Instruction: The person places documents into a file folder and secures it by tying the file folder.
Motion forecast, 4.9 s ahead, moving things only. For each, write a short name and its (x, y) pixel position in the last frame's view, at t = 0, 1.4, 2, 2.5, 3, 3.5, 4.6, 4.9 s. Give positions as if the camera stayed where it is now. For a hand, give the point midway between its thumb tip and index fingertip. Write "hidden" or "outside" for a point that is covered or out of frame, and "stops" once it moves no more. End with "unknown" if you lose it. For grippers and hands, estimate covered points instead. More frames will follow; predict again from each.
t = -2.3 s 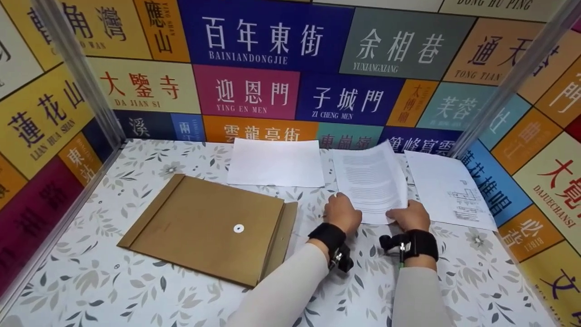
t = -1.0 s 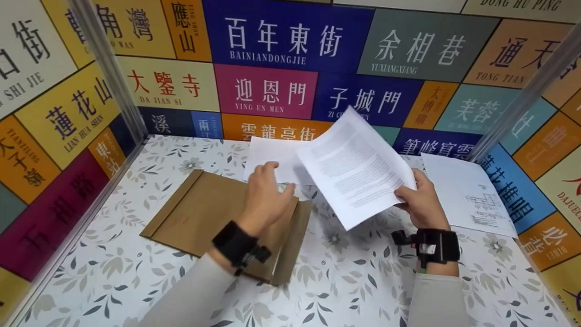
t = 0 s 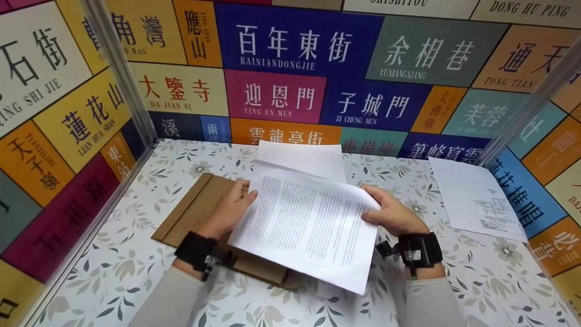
printed text document: (307, 223) (306, 201) (354, 189) (389, 182) (374, 194) (351, 216) (307, 216) (298, 218)
left hand: (261, 182) (253, 183) (285, 212) (294, 240) (288, 217) (272, 201) (274, 202) (276, 206)
right hand: (362, 205) (362, 177) (411, 173) (448, 177) (434, 180) (404, 191) (361, 196) (344, 200)

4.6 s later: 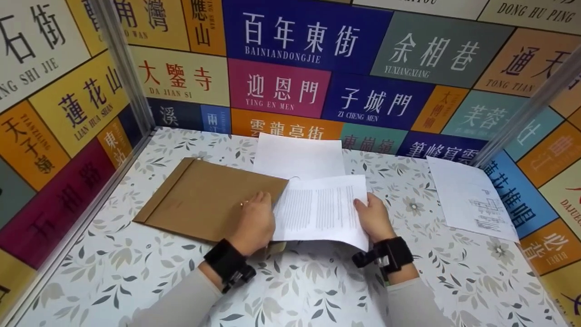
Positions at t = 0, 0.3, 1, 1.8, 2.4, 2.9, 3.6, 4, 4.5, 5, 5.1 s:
printed text document: (307, 210) (298, 212) (304, 226) (296, 222) (293, 218) (294, 202) hidden hidden hidden hidden hidden
brown paper file folder: (213, 203) (216, 205) (222, 212) (223, 212) (224, 213) stops
left hand: (274, 195) (277, 199) (286, 207) (288, 208) (289, 209) (291, 210) (293, 211) (296, 211) (345, 219) (388, 218) (390, 219)
right hand: (361, 192) (344, 195) (332, 212) (313, 210) (306, 210) (297, 214) (337, 201) (348, 201) (400, 196) (462, 208) (460, 211)

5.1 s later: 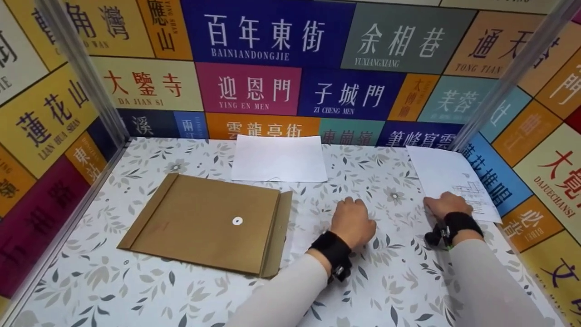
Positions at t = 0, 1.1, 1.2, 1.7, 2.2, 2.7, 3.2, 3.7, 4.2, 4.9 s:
document with technical drawing: (452, 183) (430, 207) (428, 209) (419, 196) (390, 182) (313, 187) (296, 180) (287, 185) (284, 186) (307, 201)
left hand: (370, 211) (357, 203) (356, 203) (352, 200) (307, 162) (261, 161) (270, 181) (270, 187) (264, 182) (276, 180)

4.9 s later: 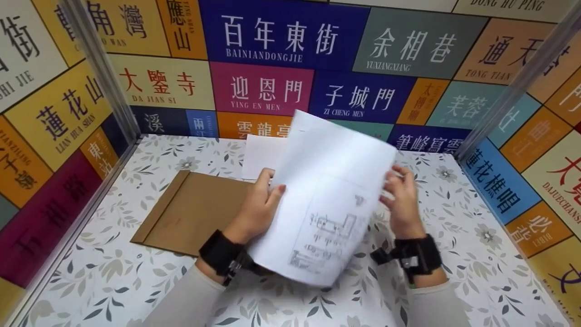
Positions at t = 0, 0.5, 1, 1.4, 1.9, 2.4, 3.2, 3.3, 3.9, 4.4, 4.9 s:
document with technical drawing: (322, 200) (329, 234) (332, 248) (331, 242) (340, 204) (352, 200) (347, 207) (345, 210) (342, 217) (334, 216) (337, 216)
left hand: (290, 179) (310, 202) (320, 214) (309, 197) (277, 182) (280, 212) (281, 209) (281, 207) (277, 201) (278, 198) (279, 202)
right hand: (391, 166) (381, 182) (375, 192) (378, 184) (396, 177) (409, 179) (403, 180) (402, 181) (398, 181) (388, 183) (393, 180)

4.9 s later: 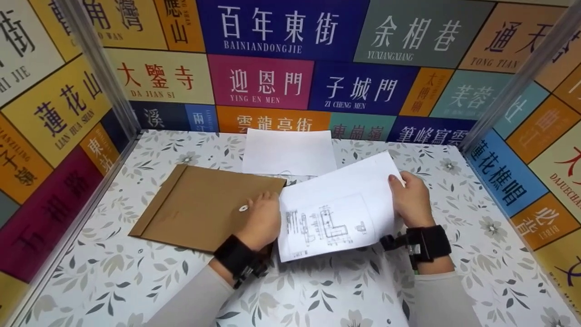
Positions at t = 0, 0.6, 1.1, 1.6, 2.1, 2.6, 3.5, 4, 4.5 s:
document with technical drawing: (338, 210) (342, 210) (343, 210) (329, 204) (307, 209) (306, 215) (291, 218) (284, 210) (281, 193)
right hand: (395, 173) (399, 174) (400, 173) (385, 176) (353, 188) (340, 208) (305, 213) (288, 208) (279, 208)

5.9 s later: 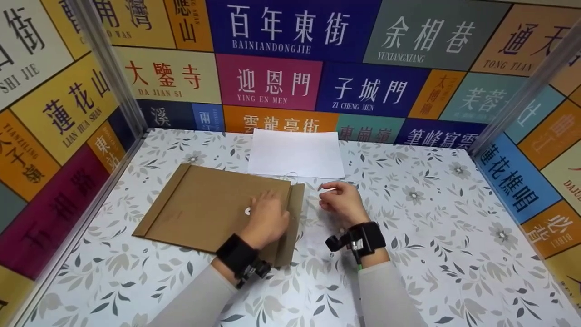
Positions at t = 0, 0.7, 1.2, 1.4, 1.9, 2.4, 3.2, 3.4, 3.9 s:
blank white paper: (296, 153) (296, 153) (296, 153) (296, 153) (295, 154) (308, 151) (305, 155) (306, 154) (301, 155)
left hand: (290, 196) (290, 190) (273, 161) (270, 151) (270, 157) (278, 156) (281, 161) (279, 163) (273, 160)
right hand: (327, 188) (337, 181) (344, 169) (346, 160) (345, 164) (336, 168) (353, 170) (359, 169) (353, 172)

